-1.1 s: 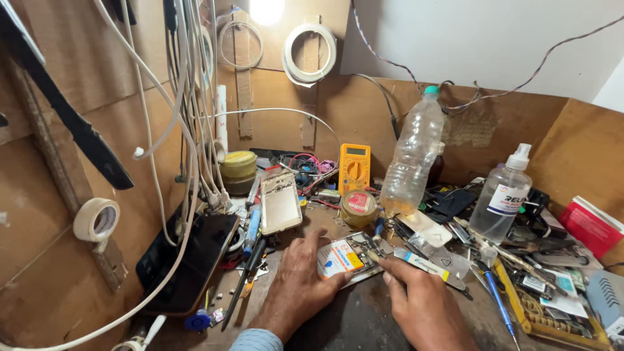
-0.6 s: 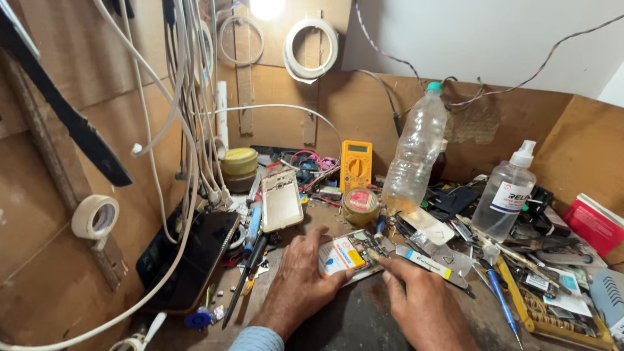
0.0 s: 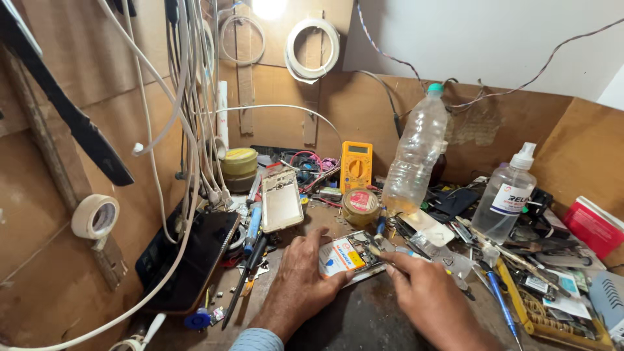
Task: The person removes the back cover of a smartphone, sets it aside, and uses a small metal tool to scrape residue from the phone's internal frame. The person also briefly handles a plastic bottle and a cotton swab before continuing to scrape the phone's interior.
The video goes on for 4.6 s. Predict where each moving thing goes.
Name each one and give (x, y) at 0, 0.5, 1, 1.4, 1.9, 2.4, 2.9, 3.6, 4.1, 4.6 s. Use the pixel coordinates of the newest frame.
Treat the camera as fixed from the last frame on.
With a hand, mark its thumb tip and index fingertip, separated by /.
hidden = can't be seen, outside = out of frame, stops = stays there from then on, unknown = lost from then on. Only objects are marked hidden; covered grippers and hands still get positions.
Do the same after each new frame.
opened smartphone with exposed battery: (350, 255) (350, 256) (351, 255) (351, 255) (352, 255) (352, 254) (351, 255) (350, 255) (350, 255) (341, 245)
green and white toothbrush: (386, 259) (386, 258) (388, 257) (412, 260) (413, 259) (417, 259) (413, 264) (390, 266) (385, 269) (401, 261)
left hand: (348, 277)/(325, 233) (348, 276)/(326, 232) (348, 276)/(327, 230) (348, 276)/(327, 233) (349, 276)/(326, 230) (348, 277)/(328, 232) (348, 276)/(326, 232) (349, 276)/(327, 232) (349, 276)/(326, 232) (342, 264)/(318, 220)
right hand: (386, 269)/(382, 253) (387, 268)/(385, 252) (393, 268)/(390, 251) (404, 269)/(403, 258) (401, 264)/(402, 252) (407, 267)/(407, 255) (402, 268)/(402, 256) (387, 270)/(385, 256) (386, 276)/(382, 257) (399, 263)/(402, 249)

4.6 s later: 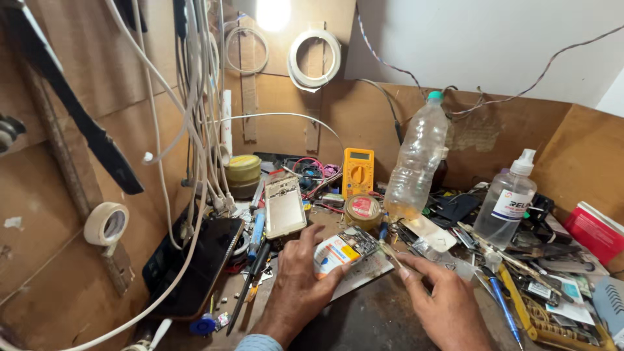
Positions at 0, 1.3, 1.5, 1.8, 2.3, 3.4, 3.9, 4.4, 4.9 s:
opened smartphone with exposed battery: (343, 252) (347, 257) (344, 258) (347, 258) (342, 255) (335, 210) (315, 225) (340, 239) (352, 265)
green and white toothbrush: (404, 267) (411, 264) (387, 269) (443, 270) (444, 278) (435, 269) (437, 273) (448, 284) (448, 284)
left hand: (344, 270)/(321, 227) (346, 279)/(323, 233) (346, 279)/(323, 232) (346, 277)/(323, 231) (340, 277)/(320, 228) (330, 223)/(308, 214) (305, 209)/(320, 218) (354, 233)/(346, 232) (333, 251)/(342, 244)
right hand: (402, 269)/(404, 255) (397, 266)/(399, 252) (382, 270)/(382, 259) (436, 272)/(441, 255) (435, 276)/(447, 262) (428, 268)/(446, 256) (429, 270)/(447, 260) (400, 260)/(401, 255) (379, 268)/(361, 270)

